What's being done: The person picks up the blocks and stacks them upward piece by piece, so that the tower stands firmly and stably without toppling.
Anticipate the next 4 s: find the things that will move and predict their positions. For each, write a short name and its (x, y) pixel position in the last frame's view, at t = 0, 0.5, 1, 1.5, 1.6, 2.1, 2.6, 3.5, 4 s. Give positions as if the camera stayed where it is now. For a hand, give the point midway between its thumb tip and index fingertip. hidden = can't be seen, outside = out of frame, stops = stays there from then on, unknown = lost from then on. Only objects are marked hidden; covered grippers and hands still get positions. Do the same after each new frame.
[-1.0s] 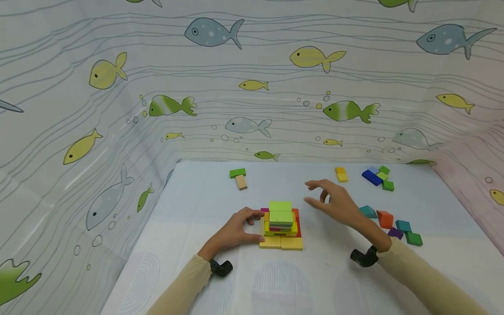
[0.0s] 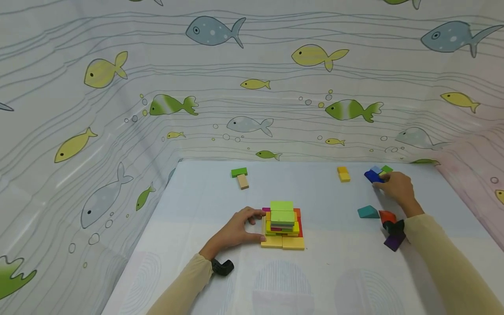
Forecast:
dark blue rectangular block: (373, 177) (363, 174) (317, 183) (285, 201) (284, 203) stops
purple rectangular block: (393, 242) (393, 242) (393, 242) (393, 242) (393, 242) (393, 242) (393, 242) (387, 235) (362, 217)
right hand: (377, 183) (365, 180) (319, 188) (288, 205) (286, 206) (292, 202) (371, 228) (391, 241) (365, 224)

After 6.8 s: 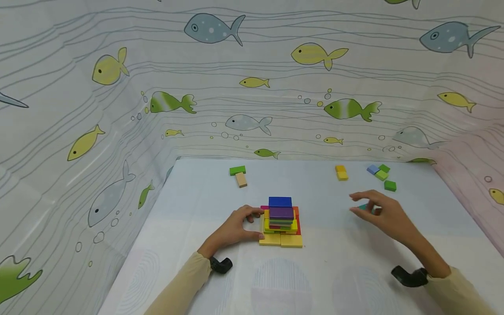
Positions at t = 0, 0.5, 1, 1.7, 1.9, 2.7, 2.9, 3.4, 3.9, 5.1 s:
dark green square block: (413, 236) (413, 235) (412, 236) (363, 203) (341, 198) (278, 199) stops
teal square block: (404, 225) (404, 225) (404, 225) (404, 225) (404, 225) (404, 225) (404, 225) (404, 225) (404, 225) (404, 214)
right hand: (349, 206) (409, 234) (412, 239) (362, 207) (341, 202) (274, 202) (272, 203) (300, 196) (385, 210) (402, 218)

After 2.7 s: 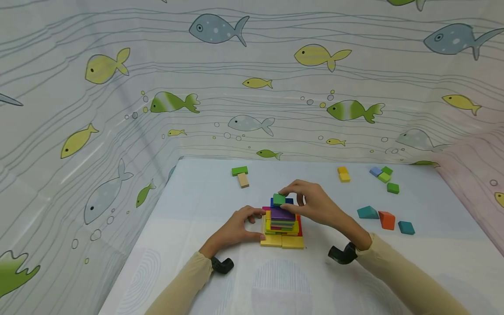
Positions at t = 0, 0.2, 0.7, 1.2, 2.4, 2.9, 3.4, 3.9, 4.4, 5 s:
teal square block: (406, 227) (406, 227) (406, 227) (406, 227) (407, 217) (368, 200) (319, 196) (290, 200) stops
right hand: (277, 203) (274, 204) (302, 197) (387, 212) (405, 220) (367, 204) (316, 200) (287, 203) (297, 189) (340, 176)

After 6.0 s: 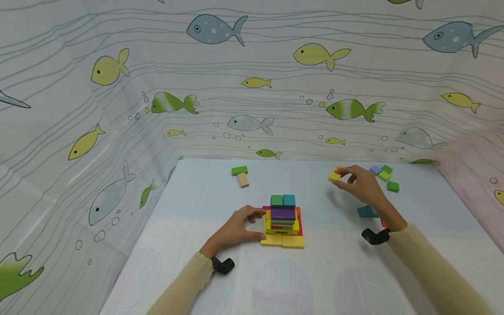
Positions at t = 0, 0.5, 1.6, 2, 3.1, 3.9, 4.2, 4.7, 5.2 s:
yellow square block: (335, 177) (308, 192) (278, 210) stops
orange-yellow square block: (341, 168) (341, 168) (341, 168) (340, 170) (338, 173) (318, 182) (307, 198) (291, 212) (290, 210)
right hand: (332, 179) (304, 196) (276, 210) (319, 169) (338, 176) (318, 186) (307, 201) (290, 216) (291, 212)

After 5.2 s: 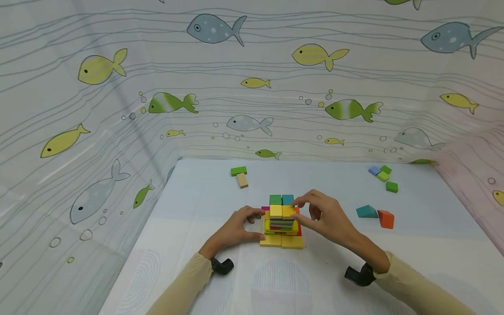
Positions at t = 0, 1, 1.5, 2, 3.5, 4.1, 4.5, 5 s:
green square block: (392, 186) (392, 185) (391, 184) (370, 176) (275, 196) stops
right hand: (290, 213) (392, 185) (389, 187) (369, 177) (272, 199) (321, 170) (370, 168) (385, 178)

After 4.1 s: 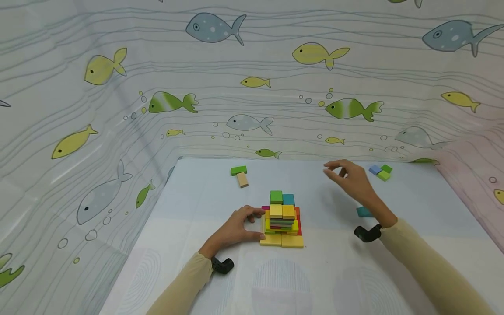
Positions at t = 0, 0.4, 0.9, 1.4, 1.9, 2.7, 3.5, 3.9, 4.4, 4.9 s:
lime green square block: (383, 175) (383, 175) (384, 174) (381, 176) (370, 172) (309, 182) (289, 196) stops
right hand: (322, 170) (370, 167) (386, 177) (383, 179) (369, 174) (309, 185) (287, 196) (319, 172) (363, 165) (371, 171)

